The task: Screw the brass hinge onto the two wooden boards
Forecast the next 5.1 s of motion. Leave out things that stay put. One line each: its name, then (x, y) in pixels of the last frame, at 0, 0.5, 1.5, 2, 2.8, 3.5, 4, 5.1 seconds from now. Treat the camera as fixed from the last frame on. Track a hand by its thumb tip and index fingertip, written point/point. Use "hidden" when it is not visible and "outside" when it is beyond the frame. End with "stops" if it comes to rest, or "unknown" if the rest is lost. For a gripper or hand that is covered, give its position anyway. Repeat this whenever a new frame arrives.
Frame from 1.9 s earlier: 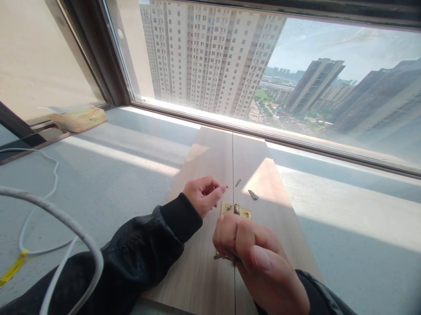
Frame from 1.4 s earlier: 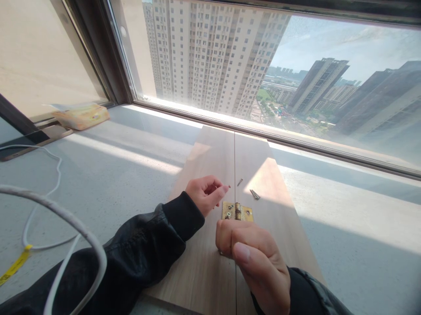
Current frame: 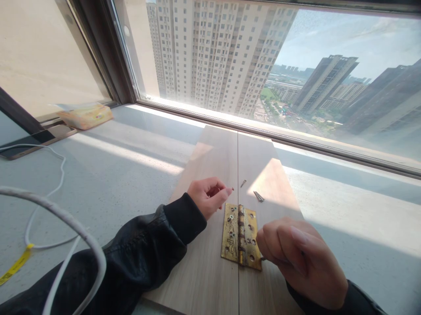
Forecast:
short black-handled screwdriver: (264, 258) (282, 234) (265, 254) hidden hidden hidden hidden (302, 212)
small metal screw: (232, 189) (232, 204) (232, 247) hidden hidden (227, 249) stops
left hand: (232, 190)/(226, 198) (248, 225)/(244, 226) (228, 175)/(225, 197) (228, 176)/(227, 199) stops
right hand: (290, 232)/(304, 273) (252, 228)/(253, 218) (245, 248)/(236, 251) (237, 251)/(227, 256) (226, 248)/(241, 259) (229, 254)/(233, 254) (231, 249)/(238, 255) (297, 212)/(290, 204)

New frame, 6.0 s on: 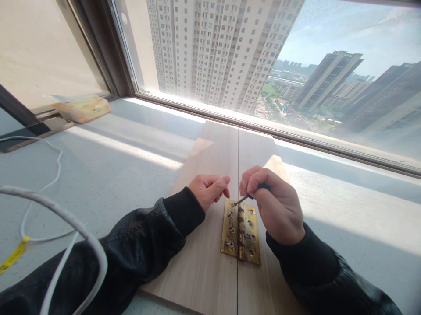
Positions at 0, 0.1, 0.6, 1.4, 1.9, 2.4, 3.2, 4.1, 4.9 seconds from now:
short black-handled screwdriver: (255, 191) (257, 191) (253, 192) (247, 194) (246, 198) (242, 192) (245, 192) (250, 195) (243, 194)
left hand: (231, 174)/(228, 197) (231, 174)/(228, 197) (232, 176)/(227, 198) (232, 182)/(228, 198) (254, 224)/(242, 194) (247, 200)/(248, 194) (250, 200)/(252, 193) (253, 207)/(243, 196) (250, 204)/(249, 197)
right hand: (251, 189)/(254, 194) (253, 189)/(256, 193) (250, 194)/(249, 198) (248, 193)/(233, 188) (227, 204)/(241, 200) (240, 197)/(234, 183) (248, 194)/(235, 187) (241, 202)/(257, 198) (246, 196)/(236, 189)

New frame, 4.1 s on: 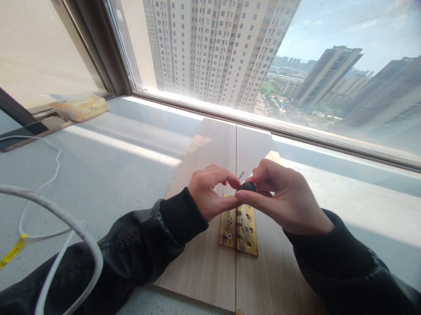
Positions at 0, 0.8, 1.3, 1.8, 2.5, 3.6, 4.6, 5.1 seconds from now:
short black-handled screwdriver: (246, 188) (239, 187) stops
right hand: (237, 195)/(253, 190) (242, 188)/(233, 182) (238, 187)/(234, 180) (235, 193)/(232, 183) (242, 190)/(239, 185) (243, 180)/(233, 177) (237, 184)/(242, 184) (244, 181)/(235, 182)

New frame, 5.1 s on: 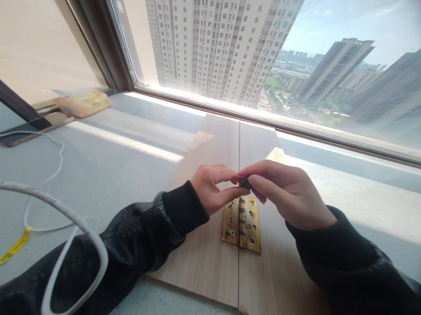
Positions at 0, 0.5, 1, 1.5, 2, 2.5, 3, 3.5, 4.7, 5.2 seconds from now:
short black-handled screwdriver: (245, 183) (247, 180) (246, 182) (244, 184) (245, 182) (245, 175) (245, 182) (245, 178) (248, 193) (250, 180)
left hand: (251, 192)/(252, 186) (252, 188)/(243, 185) (253, 192)/(255, 187) (255, 197)/(246, 190) (259, 196)/(246, 184) (252, 186)/(247, 184) (252, 197)/(243, 184) (249, 188)/(243, 192) (250, 205)/(254, 203) (254, 191)/(243, 187)
right hand: (249, 176)/(240, 177) (236, 184)/(251, 183) (244, 185)/(247, 181) (242, 185)/(240, 184) (237, 181)/(249, 182) (243, 174)/(249, 178) (239, 187)/(243, 186) (232, 178)/(254, 183) (245, 202)/(242, 196) (235, 178)/(262, 187)

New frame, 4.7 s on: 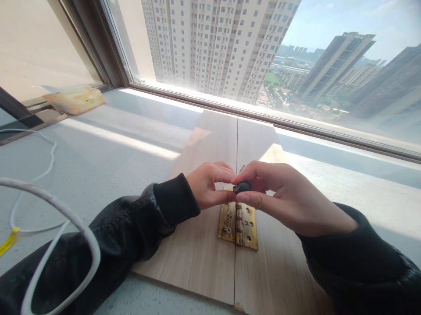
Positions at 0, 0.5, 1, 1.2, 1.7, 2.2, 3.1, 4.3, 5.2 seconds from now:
short black-handled screwdriver: (242, 187) (244, 174) (239, 175) (241, 173) (236, 177) (242, 174) (245, 182) (244, 181) (238, 177)
left hand: (244, 199)/(249, 197) (248, 185)/(238, 181) (248, 189)/(237, 186) (248, 186)/(240, 180) (247, 184)/(240, 184) (246, 188)/(242, 184) (229, 172)/(229, 177) (230, 182)/(236, 181) (240, 185)/(239, 183)
right hand: (239, 195)/(236, 190) (228, 171)/(257, 181) (233, 182)/(240, 178) (233, 175)/(244, 175) (234, 169)/(238, 166) (231, 176)/(238, 176) (238, 168)/(253, 180) (236, 170)/(251, 179) (236, 168)/(234, 158)

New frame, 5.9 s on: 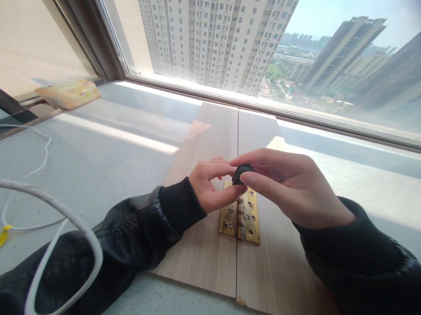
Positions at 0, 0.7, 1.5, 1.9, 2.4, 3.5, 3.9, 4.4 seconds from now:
short black-handled screwdriver: (241, 174) (248, 174) (244, 171) (251, 174) (248, 177) (242, 170) (245, 175) (244, 183)
left hand: (249, 188)/(250, 181) (257, 195)/(246, 177) (253, 185)/(243, 180) (259, 190)/(249, 176) (250, 192)/(251, 186) (251, 185)/(239, 180) (258, 199)/(246, 175) (257, 195)/(257, 190)
right hand: (240, 175)/(232, 169) (238, 172)/(246, 172) (235, 175)/(250, 171) (240, 171)/(252, 173) (245, 175)/(244, 177) (238, 172)/(237, 163) (238, 174)/(249, 174) (246, 178)/(233, 173)

